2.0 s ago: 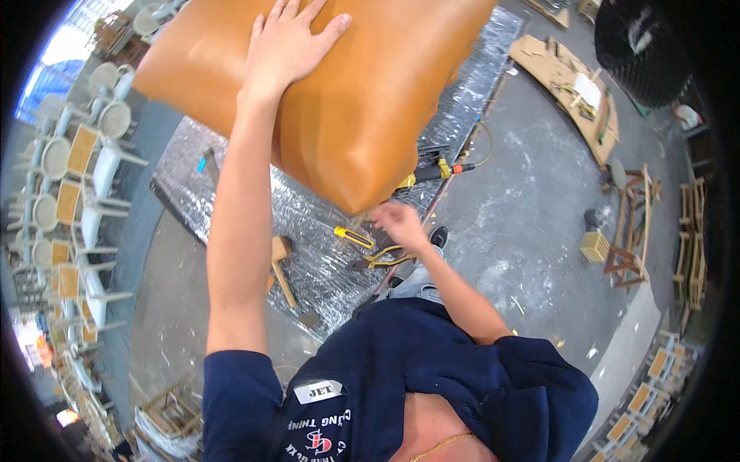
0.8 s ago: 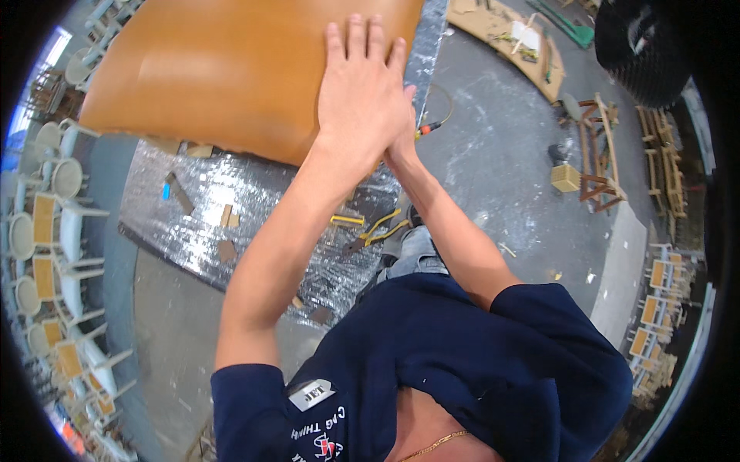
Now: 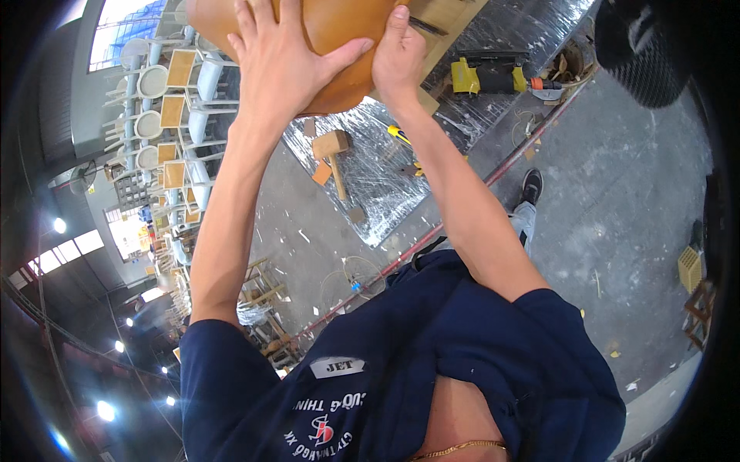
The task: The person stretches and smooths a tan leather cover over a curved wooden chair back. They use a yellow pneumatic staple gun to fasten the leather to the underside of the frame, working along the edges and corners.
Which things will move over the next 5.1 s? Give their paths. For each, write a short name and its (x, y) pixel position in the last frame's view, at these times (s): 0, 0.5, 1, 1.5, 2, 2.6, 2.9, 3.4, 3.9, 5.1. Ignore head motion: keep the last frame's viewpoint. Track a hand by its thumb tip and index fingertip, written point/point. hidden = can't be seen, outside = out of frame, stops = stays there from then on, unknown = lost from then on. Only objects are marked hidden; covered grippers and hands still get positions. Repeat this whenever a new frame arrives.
yellow pneumatic staple gun: (488, 76) (487, 79) (451, 108) (406, 114) (473, 110) (498, 70) hidden hidden hidden hidden
tan leather cover: (318, 46) (327, 23) (320, 47) (320, 38) outside outside outside outside outside outside
left hand: (361, 36)/outside (363, 61)/outside (346, 66)/outside (367, 58)/outside (296, 14)/outside unknown
right hand: (400, 10)/(372, 38) (496, 91)/(480, 64) (441, 144)/(433, 93) (394, 148)/(390, 96) (478, 126)/(465, 92) (505, 98)/(506, 73) (575, 51)/(589, 49) outside unknown

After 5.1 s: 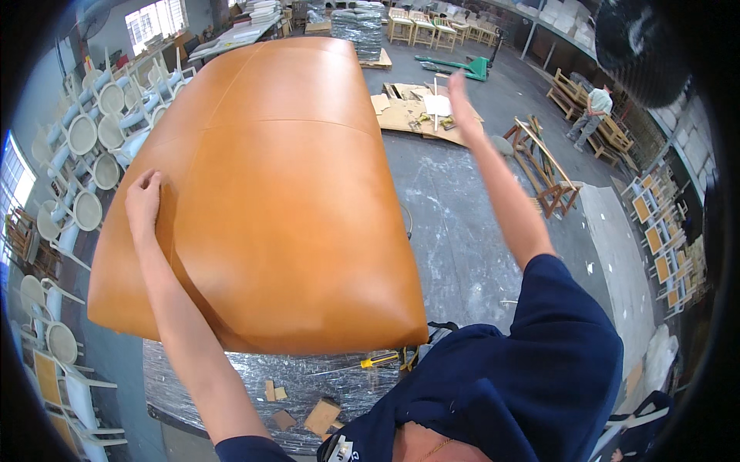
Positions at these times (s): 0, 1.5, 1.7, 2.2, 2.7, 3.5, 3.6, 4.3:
yellow-handled long metal tool: (375, 362) (375, 362) (375, 362) (375, 362) (375, 362) (353, 380) (358, 381) (402, 138)
tan leather cover: (266, 196) (235, 229) (222, 243) (234, 275) (235, 281) (237, 258) stops
left hand: (176, 161)/(171, 158) (136, 231)/(116, 227) (121, 238)/(107, 230) (194, 304)/(159, 315) (240, 339)/(219, 361) (355, 371)/(348, 386) (357, 374)/(351, 388) (368, 352)/(332, 383)
right hand: (467, 92)/(476, 79) (387, 355)/(377, 345) (393, 360)/(384, 353) (396, 308)/(390, 308) (360, 193)/(355, 194) (408, 267)/(401, 269) (408, 273)/(401, 275) (423, 122)/(411, 124)

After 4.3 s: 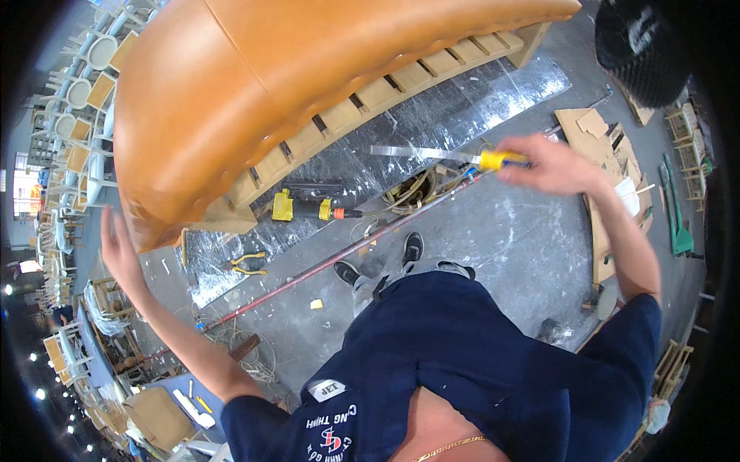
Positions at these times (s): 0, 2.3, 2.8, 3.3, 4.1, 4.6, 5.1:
yellow-handled long metal tool: (480, 159) (520, 59) (482, 27) (415, 36) (427, 193) hidden hidden
tan leather cover: (254, 75) hidden hidden (253, 76) (292, 84) (317, 102) (338, 83)
right hand: (499, 176)/(496, 160) (531, 66)/(533, 67) (534, 59)/(544, 61) (502, 64)/(495, 50) (437, 175)/(431, 179) (363, 168)/(380, 163) (474, 171)/(536, 178)

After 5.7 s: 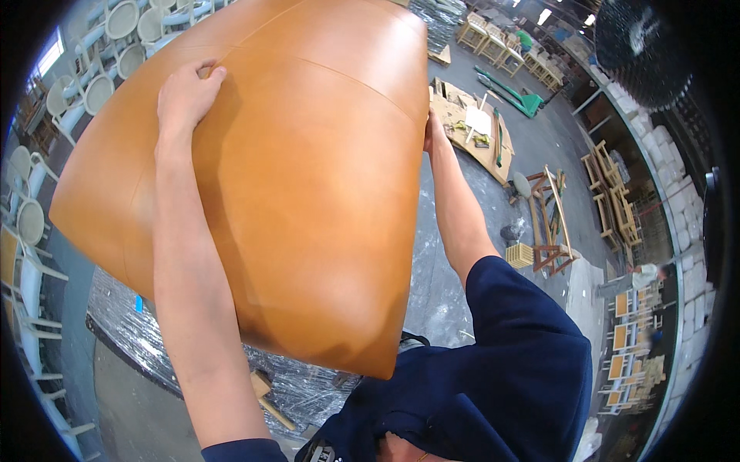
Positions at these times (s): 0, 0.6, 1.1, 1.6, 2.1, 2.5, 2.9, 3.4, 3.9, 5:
yellow pneumatic staple gun: (385, 248) (385, 248) (385, 248) (385, 248) (385, 248) (357, 271) (404, 236) (452, 137) (432, 146) hidden
tan leather cover: (277, 167) (280, 195) (280, 193) (327, 143) (359, 122) (380, 117) (383, 121) (391, 116) (391, 115) (296, 188)
left hand: (218, 70)/(207, 65) (215, 69)/(204, 63) (182, 76)/(177, 71) (326, 16)/outside (386, 119)/(382, 64) (383, 128)/(401, 78) (381, 130)/(398, 76) (386, 122)/(395, 76) (382, 128)/(398, 82) (315, 34)/(287, 27)
right hand: (422, 101)/(405, 111) (425, 109)/(408, 117) (414, 105)/(394, 111) (390, 106)/(371, 120) (390, 110)/(363, 125) (341, 292)/(326, 279) (402, 255)/(377, 234) (426, 160)/(419, 127) (416, 169)/(407, 136) (423, 93)/(408, 101)

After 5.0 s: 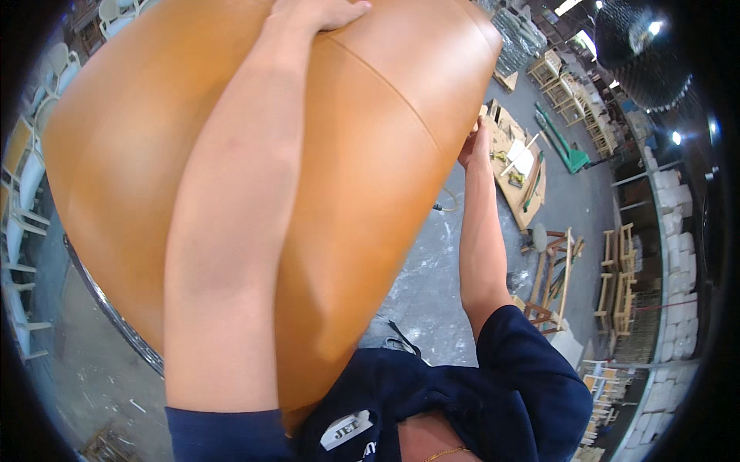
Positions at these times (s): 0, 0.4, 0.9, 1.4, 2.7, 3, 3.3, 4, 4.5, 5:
yellow pneumatic staple gun: hidden hidden (420, 193) (420, 193) (438, 169) (458, 154) (455, 159) (407, 175) (419, 193) (419, 193)
tan leather cover: (295, 173) (296, 180) (293, 155) (338, 113) (437, 107) (441, 101) (432, 100) (409, 107) (293, 149) (259, 175)
right hand: (477, 115)/(457, 119) (474, 112)/(457, 112) (466, 112)/(446, 114) (443, 106)/(415, 111) (448, 180)/(449, 149) (461, 168)/(467, 132) (457, 172)/(461, 133) (411, 187)/(404, 159) (417, 154)/(419, 139) (507, 194)/(499, 172)

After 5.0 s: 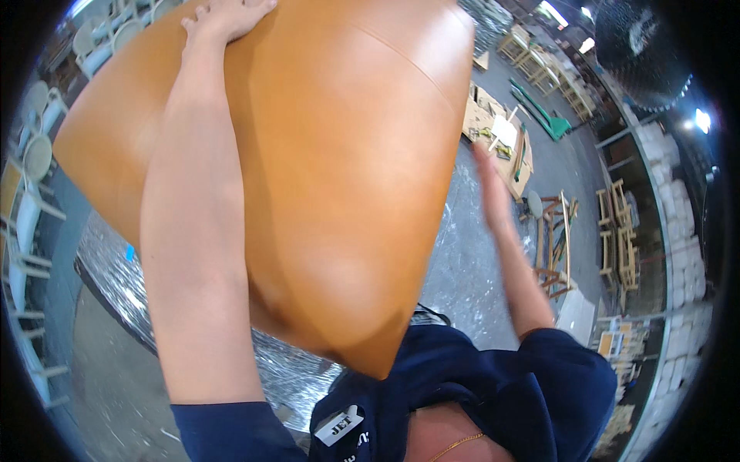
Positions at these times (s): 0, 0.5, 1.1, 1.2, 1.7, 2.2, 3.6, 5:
tan leather cover: (295, 162) (294, 122) (308, 117) (301, 122) (289, 138) (294, 121) (298, 119) (281, 101)
left hand: (279, 4)/outside (275, 8)/outside (265, 12)/(245, 3) (261, 13)/(242, 4) (257, 6)/outside (240, 1)/outside (206, 12)/(206, 9) (141, 98)/(130, 85)
right hand: (508, 149)/(497, 136) (470, 87)/(459, 89) (525, 118)/(509, 117) (554, 115)/(541, 112) (553, 131)/(550, 136) (455, 63)/(456, 54) (326, 307)/(325, 302) (421, 233)/(412, 235)

